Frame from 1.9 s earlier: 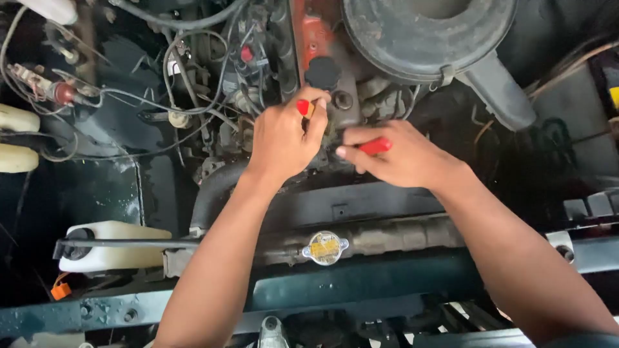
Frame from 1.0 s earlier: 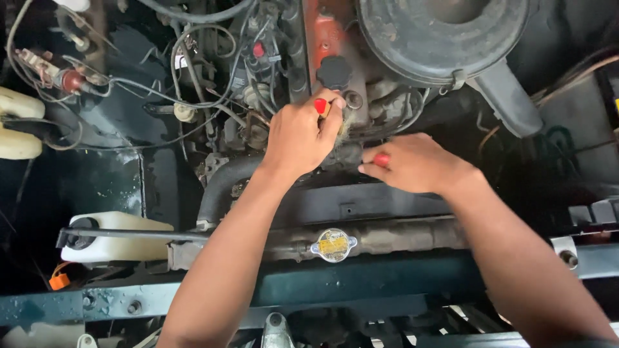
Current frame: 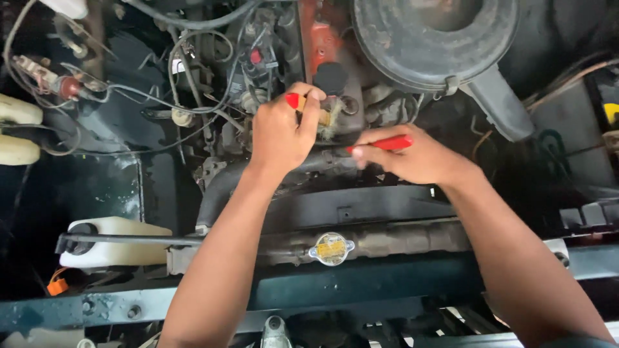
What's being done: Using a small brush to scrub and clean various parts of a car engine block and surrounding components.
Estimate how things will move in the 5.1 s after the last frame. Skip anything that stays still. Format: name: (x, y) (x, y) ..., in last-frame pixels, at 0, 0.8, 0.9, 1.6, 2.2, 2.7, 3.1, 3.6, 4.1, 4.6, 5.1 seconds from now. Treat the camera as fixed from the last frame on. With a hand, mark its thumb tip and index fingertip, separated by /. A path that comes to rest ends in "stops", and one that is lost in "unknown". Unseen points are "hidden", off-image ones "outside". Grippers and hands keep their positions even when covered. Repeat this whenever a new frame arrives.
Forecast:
wooden paintbrush with red tip: (309, 109) (311, 108) (311, 108) (341, 141) (337, 152) (349, 156) (350, 151) (351, 160) (347, 156) (343, 150) (314, 110)
red-handled brush: (377, 146) (382, 136) (373, 160) (408, 122) (401, 124) (402, 123) (401, 123) (401, 116) (402, 117) (417, 109) (375, 146)
left hand: (313, 96)/(322, 99) (316, 99)/(322, 105) (315, 96)/(322, 104) (346, 140)/(353, 141) (339, 157)/(317, 171) (350, 159)/(334, 171) (348, 155)/(341, 156) (352, 164)/(337, 173) (350, 164)/(331, 170) (348, 150)/(323, 165) (321, 95)/(317, 105)
right hand: (355, 152)/(355, 161) (360, 152)/(352, 153) (362, 166)/(339, 168) (384, 117)/(405, 138) (379, 120)/(403, 139) (380, 120)/(407, 138) (380, 119)/(404, 138) (381, 117)/(392, 135) (381, 117)/(396, 135) (389, 104)/(385, 129) (353, 147)/(360, 164)

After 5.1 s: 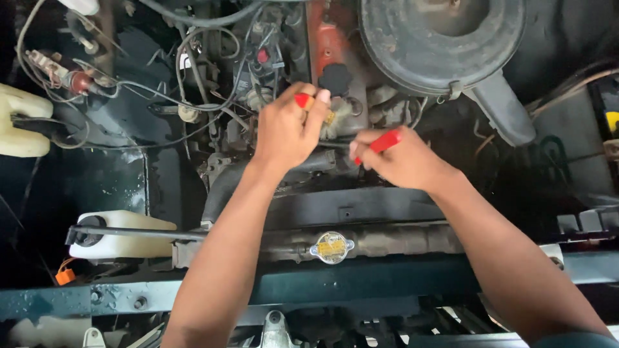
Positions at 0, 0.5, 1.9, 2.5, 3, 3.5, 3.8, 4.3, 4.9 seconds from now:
wooden paintbrush with red tip: (317, 110) (317, 114) (308, 107) (315, 111) (352, 144) (349, 164) (346, 154) (334, 144) (332, 141)
red-handled brush: (376, 147) (368, 157) (392, 135) (388, 143) (436, 113) (423, 116) (414, 118) (410, 118) (408, 117)
left hand: (325, 96)/(321, 106) (329, 102)/(319, 114) (311, 87)/(305, 108) (324, 97)/(312, 112) (359, 148)/(368, 144) (353, 170)/(346, 174) (347, 164)/(350, 160) (336, 149)/(341, 146) (341, 150)/(345, 150)
right hand: (355, 147)/(361, 164) (350, 155)/(362, 172) (364, 137)/(362, 148) (371, 153)/(378, 162) (407, 96)/(413, 128) (396, 107)/(416, 134) (387, 109)/(409, 132) (382, 112)/(406, 134) (380, 113)/(402, 136)

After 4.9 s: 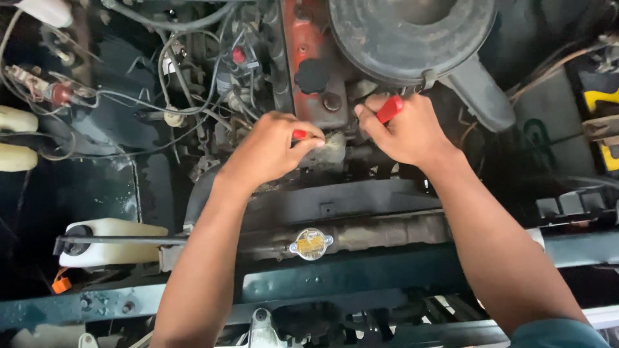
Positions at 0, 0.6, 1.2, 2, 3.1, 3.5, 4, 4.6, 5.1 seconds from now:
wooden paintbrush with red tip: (313, 139) (313, 139) (282, 109) (293, 118) (278, 124) (297, 116) (298, 106) (301, 104) (307, 105)
red-handled brush: (386, 112) (386, 115) (362, 145) (380, 119) (361, 144) (365, 143) (374, 127) (368, 131) (368, 121)
left hand: (323, 148)/(328, 148) (322, 144)/(322, 141) (286, 89)/(285, 104) (300, 95)/(299, 110) (279, 99)/(291, 104) (307, 100)/(307, 100) (312, 97)/(313, 97) (310, 88)/(308, 108) (317, 85)/(318, 86)
right hand: (358, 109)/(381, 131) (360, 110)/(382, 134) (349, 151)/(349, 157) (348, 108)/(344, 123) (343, 154)/(338, 162) (350, 154)/(348, 164) (357, 135)/(366, 141) (345, 139)/(347, 153) (347, 117)/(345, 125)

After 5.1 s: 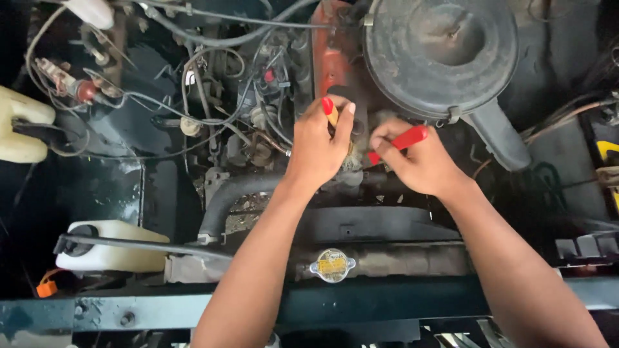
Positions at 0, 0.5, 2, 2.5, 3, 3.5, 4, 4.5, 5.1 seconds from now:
wooden paintbrush with red tip: (338, 124) (327, 122) (334, 132) (331, 129) (329, 127) (343, 141) (358, 162) (357, 167) (348, 159)
red-handled brush: (398, 144) (389, 157) (393, 145) (383, 164) (379, 167) (434, 122) (410, 136) (398, 139) (395, 140)
left hand: (352, 105)/(350, 107) (337, 103)/(325, 86) (354, 108)/(341, 118) (344, 98)/(340, 107) (346, 100)/(336, 110) (365, 116)/(355, 130) (363, 171)/(362, 174) (359, 177)/(348, 181) (356, 170)/(340, 176)
right hand: (376, 139)/(373, 146) (370, 159)/(380, 168) (375, 144)/(377, 161) (365, 167)/(380, 189) (359, 176)/(364, 188) (417, 116)/(413, 138) (392, 129)/(404, 144) (383, 140)/(397, 150) (378, 138)/(394, 152)

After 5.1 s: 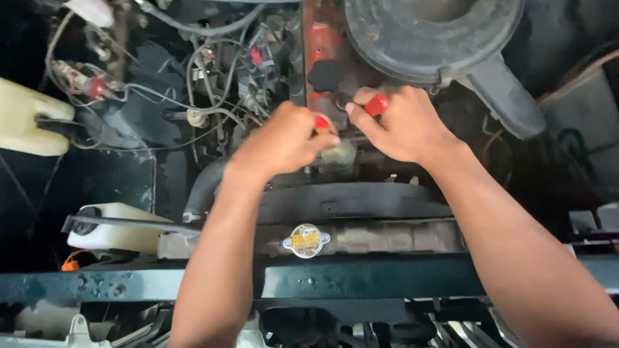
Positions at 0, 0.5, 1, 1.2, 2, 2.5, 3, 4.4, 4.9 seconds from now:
wooden paintbrush with red tip: (328, 133) (336, 142) (358, 155) (330, 134) (336, 137) (291, 97) (296, 95) (307, 101) (309, 102)
red-handled brush: (372, 107) (372, 108) (374, 105) (376, 105) (379, 109) (373, 126) (368, 129) (364, 132) (362, 131)
left hand: (336, 144)/(321, 152) (341, 153)/(329, 159) (358, 169)/(344, 168) (338, 144)/(323, 154) (342, 148)/(324, 153) (298, 79)/(298, 101) (305, 75)/(292, 95) (317, 83)/(300, 103) (321, 84)/(304, 103)
right hand: (353, 106)/(373, 122) (353, 107)/(371, 125) (354, 107)/(371, 123) (357, 104)/(372, 122) (364, 118)/(368, 134) (351, 136)/(358, 151) (355, 131)/(358, 154) (349, 136)/(356, 164) (347, 138)/(346, 159)

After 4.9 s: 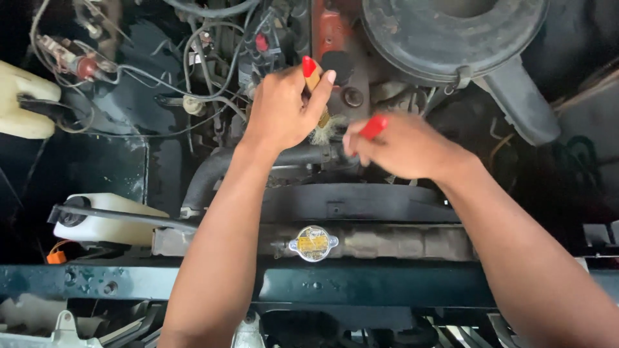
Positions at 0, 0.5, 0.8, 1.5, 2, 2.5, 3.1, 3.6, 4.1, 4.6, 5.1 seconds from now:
wooden paintbrush with red tip: (316, 97) (319, 95) (322, 99) (326, 103) (333, 98) (331, 93) (326, 91) (335, 97) (324, 89) (337, 98) (277, 65)
red-handled brush: (369, 130) (364, 149) (371, 145) (387, 151) (384, 151) (379, 138) (368, 148) (381, 144) (421, 79) (395, 86) (368, 116)
left hand: (330, 78)/(310, 98) (335, 78)/(315, 101) (336, 83)/(317, 106) (339, 83)/(313, 107) (351, 86)/(342, 102) (344, 83)/(330, 102) (342, 78)/(331, 90) (348, 87)/(339, 100) (335, 89)/(332, 98) (348, 100)/(350, 91) (285, 62)/(284, 59)
right hand: (353, 137)/(351, 159) (347, 153)/(341, 168) (354, 160)/(367, 172) (386, 154)/(370, 170) (373, 167)/(362, 179) (363, 154)/(354, 173) (358, 152)/(389, 171) (373, 156)/(386, 164) (401, 62)/(395, 96) (375, 77)/(380, 89) (365, 118)/(345, 109)

